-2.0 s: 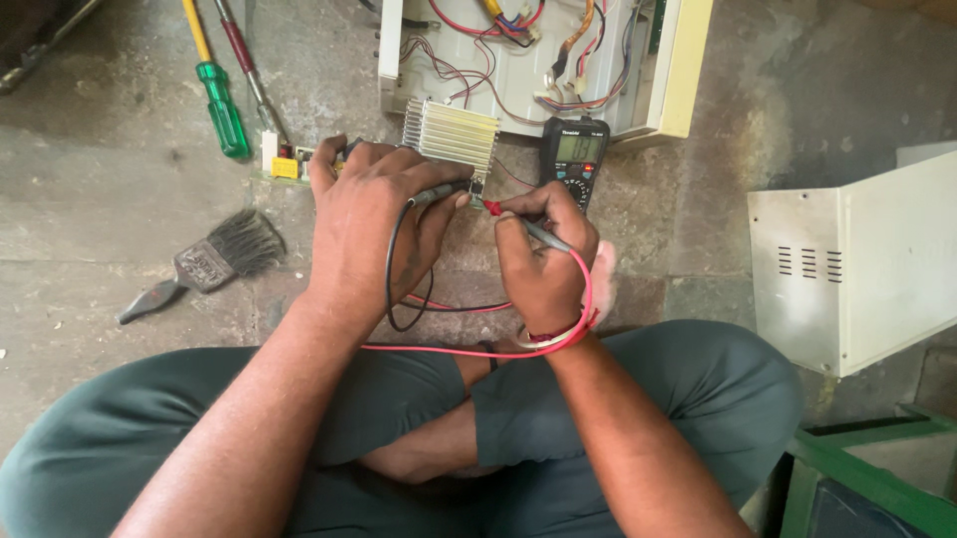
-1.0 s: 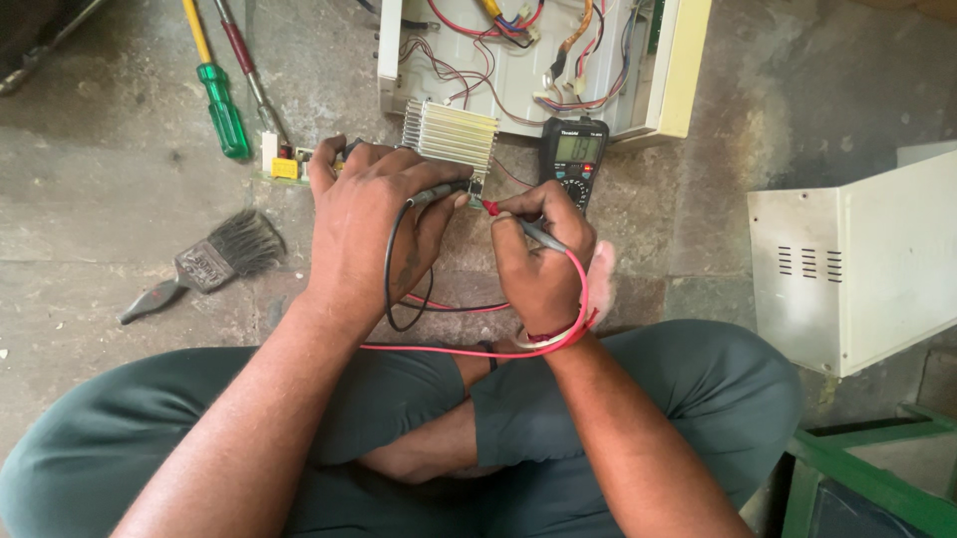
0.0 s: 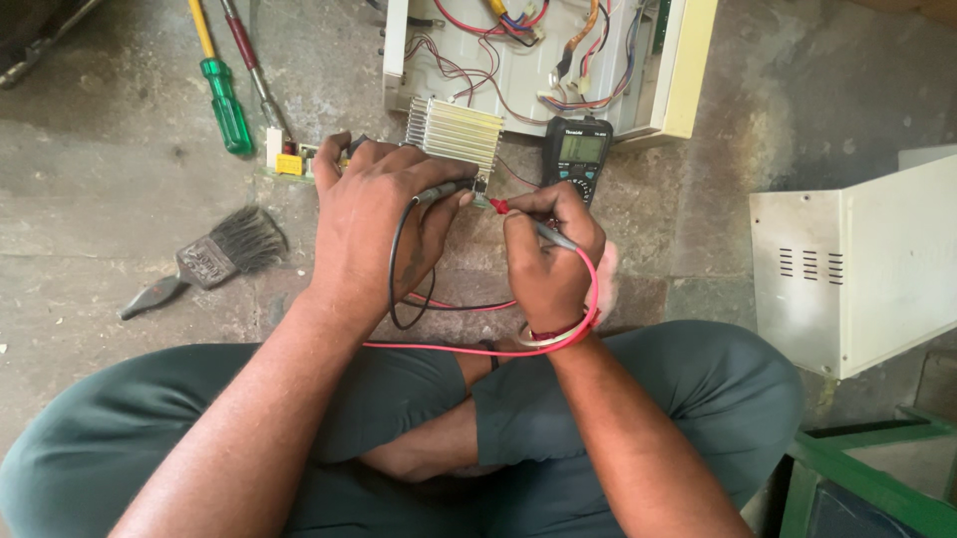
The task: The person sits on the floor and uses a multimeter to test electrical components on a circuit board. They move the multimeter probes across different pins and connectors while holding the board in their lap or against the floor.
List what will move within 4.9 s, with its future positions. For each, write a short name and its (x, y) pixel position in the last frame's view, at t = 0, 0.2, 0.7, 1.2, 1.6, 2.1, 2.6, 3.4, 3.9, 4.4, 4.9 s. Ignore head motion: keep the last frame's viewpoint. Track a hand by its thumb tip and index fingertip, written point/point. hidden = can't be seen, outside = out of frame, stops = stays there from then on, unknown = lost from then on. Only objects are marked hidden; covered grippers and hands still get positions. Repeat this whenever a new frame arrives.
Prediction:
red multimeter probe with gray grip: (535, 226) (534, 226) (533, 226) (531, 226) (534, 225) (532, 227) (520, 226) (521, 227) (527, 226) (565, 164) (537, 170)
black multimeter probe with gray grip: (441, 191) (442, 190) (441, 193) (443, 193) (422, 176) (431, 183) (433, 182) (434, 183) (432, 183) (380, 153) (147, 100)
left hand: (464, 197)/(463, 176) (467, 197)/(463, 176) (466, 197)/(465, 176) (466, 200)/(465, 176) (448, 189)/(445, 166) (453, 194)/(451, 175) (452, 194)/(454, 173) (456, 195)/(451, 175) (455, 193)/(450, 173) (442, 135)/(433, 113) (158, 58)/(161, 18)
right hand: (520, 212)/(516, 209) (518, 213)/(516, 212) (515, 213)/(516, 214) (513, 211)/(514, 211) (513, 211)/(516, 211) (513, 210)/(514, 208) (503, 217)/(503, 212) (504, 216)/(505, 211) (512, 211)/(510, 208) (552, 154)/(539, 137) (491, 178)/(521, 135)

